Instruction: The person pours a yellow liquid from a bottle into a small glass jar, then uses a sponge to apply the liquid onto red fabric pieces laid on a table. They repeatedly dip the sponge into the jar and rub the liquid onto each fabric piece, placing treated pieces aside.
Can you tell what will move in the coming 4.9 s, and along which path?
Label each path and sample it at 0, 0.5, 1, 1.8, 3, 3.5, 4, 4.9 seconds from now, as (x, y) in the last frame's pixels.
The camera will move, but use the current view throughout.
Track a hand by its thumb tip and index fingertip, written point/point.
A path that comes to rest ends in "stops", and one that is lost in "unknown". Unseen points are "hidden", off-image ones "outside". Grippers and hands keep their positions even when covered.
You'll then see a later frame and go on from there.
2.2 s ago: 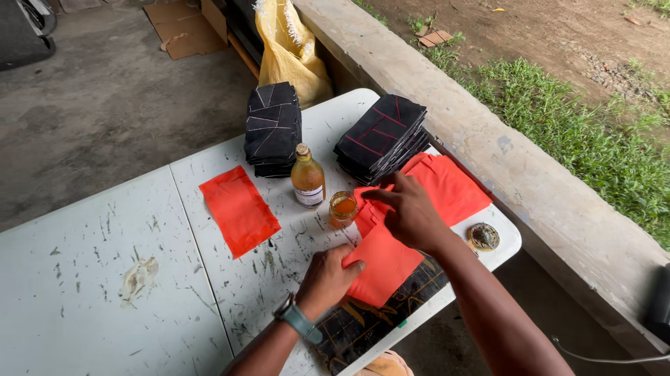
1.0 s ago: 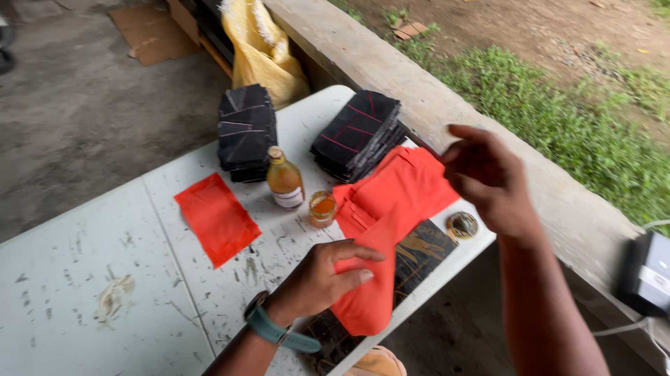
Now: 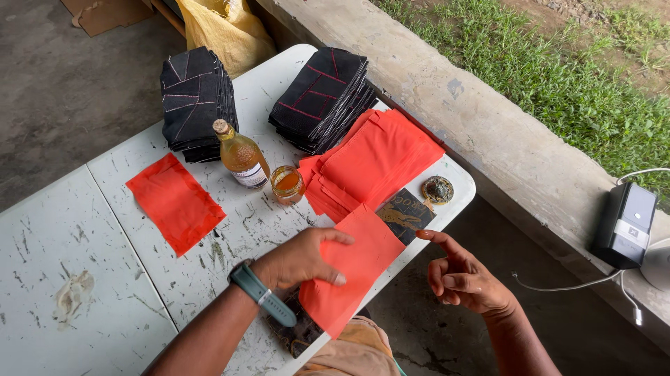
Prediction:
red fabric piece: (351, 269) (346, 273) (344, 271) (307, 250) (331, 229) (359, 252) (338, 264) (330, 265)
black board with gold crocodile print: (351, 269) (351, 269) (351, 269) (351, 269) (335, 271) (328, 270) stops
left hand: (338, 285)/(350, 244) (328, 292)/(345, 247) (326, 297)/(345, 246) (304, 279)/(310, 228) (308, 252)/(315, 212) (340, 269)/(353, 228) (324, 277)/(338, 241) (313, 283)/(332, 241)
right hand: (442, 281)/(418, 235) (425, 289)/(402, 248) (425, 283)/(403, 252) (420, 292)/(406, 236) (390, 306)/(371, 252) (400, 356)/(370, 312) (418, 307)/(402, 262) (386, 306)/(364, 250)

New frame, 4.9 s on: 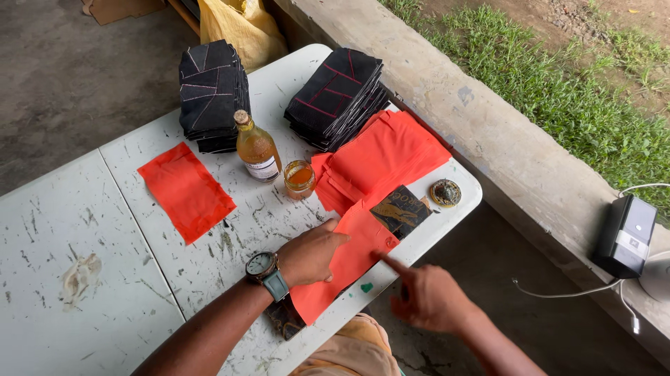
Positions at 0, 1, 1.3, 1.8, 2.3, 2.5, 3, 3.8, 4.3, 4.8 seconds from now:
left hand: (326, 278)/(346, 237) (327, 288)/(347, 248) (326, 287)/(348, 246) (318, 289)/(343, 242) (308, 292)/(344, 243) (309, 292)/(345, 242) (308, 286)/(345, 242) stops
right hand: (399, 303)/(379, 247) (333, 181)/(306, 174) (332, 181)/(305, 184) (395, 245)/(373, 185) (384, 343)/(355, 279) (361, 357)/(328, 298) (341, 363)/(310, 311) (377, 322)/(354, 280) (411, 256)/(391, 236) (406, 283)/(392, 265)

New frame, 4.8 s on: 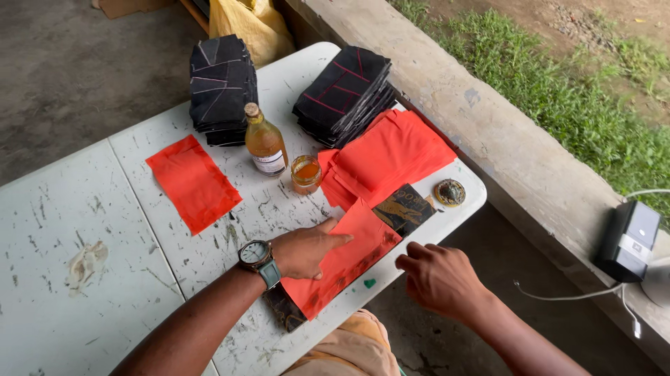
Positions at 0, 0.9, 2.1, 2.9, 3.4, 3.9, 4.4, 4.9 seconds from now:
red fabric piece: (341, 257) (342, 255) (341, 261) (350, 258) (349, 291) (340, 233) (382, 212) (338, 232)
left hand: (314, 274)/(348, 234) (313, 274)/(348, 233) (325, 271)/(343, 238) (326, 280)/(346, 273) (349, 329)/(370, 298) (337, 241)/(326, 202) (395, 278)/(383, 215) (348, 246)/(330, 200)
right hand: (412, 275)/(397, 257) (370, 325)/(344, 274) (408, 214)/(397, 200) (342, 167)/(312, 167) (369, 182)/(335, 186) (469, 261)/(443, 199) (466, 261)/(450, 208) (464, 277)/(446, 226)

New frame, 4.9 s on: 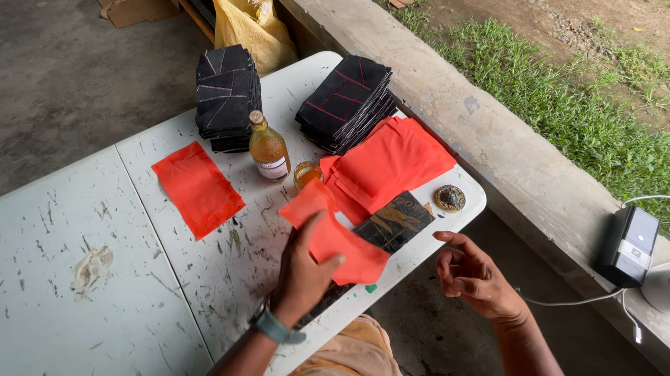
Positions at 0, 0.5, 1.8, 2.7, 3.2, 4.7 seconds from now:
red fabric piece: (333, 240) (399, 261) (333, 238) (339, 238) (338, 236) (340, 249)
left hand: (343, 255)/(324, 209) (401, 321)/(379, 257) (330, 255)/(313, 202) (331, 256)/(318, 203) (331, 255)/(317, 203) (330, 257)/(322, 219)
right hand: (459, 285)/(441, 234) (482, 236)/(414, 234) (392, 313)/(364, 275) (377, 317)/(353, 278) (381, 316)/(357, 264) (333, 204)/(325, 182)

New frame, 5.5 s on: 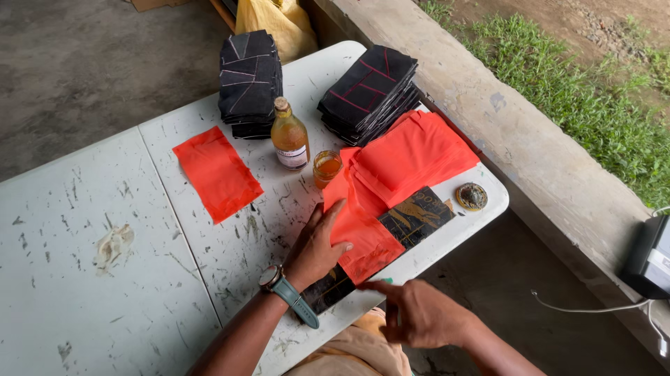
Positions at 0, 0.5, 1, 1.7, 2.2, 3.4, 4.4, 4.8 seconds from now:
red fabric piece: (360, 230) (356, 226) (359, 221) (431, 191) (392, 231) (347, 263) (362, 220) (340, 255)
left hand: (351, 244)/(340, 196) (347, 236)/(335, 192) (339, 197)/(324, 155) (445, 189)/(427, 123) (346, 263)/(308, 204) (323, 272)/(299, 221) (345, 241)/(312, 207) (319, 280)/(290, 239)
right hand: (389, 327)/(357, 273) (412, 291)/(395, 256) (402, 309)/(381, 270) (491, 261)/(445, 184) (459, 220)/(470, 136) (371, 180)/(337, 164) (512, 274)/(488, 198) (442, 291)/(411, 239)

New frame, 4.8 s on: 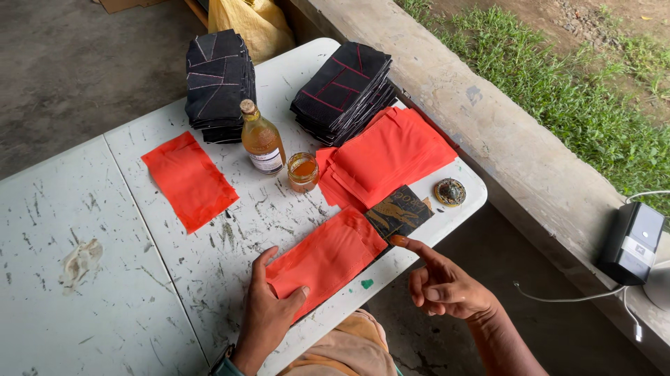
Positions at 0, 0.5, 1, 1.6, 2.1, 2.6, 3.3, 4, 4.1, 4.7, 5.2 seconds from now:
red fabric piece: (327, 261) (319, 266) (319, 265) (315, 269) (319, 264) (321, 266) (312, 284) (320, 276) (315, 280) (393, 283) (348, 256)
left hand: (305, 288)/(275, 247) (297, 294)/(266, 250) (295, 301)/(270, 249) (281, 305)/(260, 259) (278, 298)/(263, 253) (274, 297)/(263, 249) (289, 281)/(288, 231) (330, 249)/(328, 210) (326, 258)/(322, 220) (377, 283)/(343, 211) (322, 230)/(290, 213)
right hand: (430, 295)/(398, 242) (402, 309)/(372, 267) (388, 337)/(346, 289) (353, 345)/(323, 292) (330, 353)/(299, 299) (323, 355)/(288, 314) (381, 316)/(361, 271) (330, 190)/(321, 172) (325, 185)/(315, 171) (434, 179)/(366, 186) (411, 167)/(363, 164)

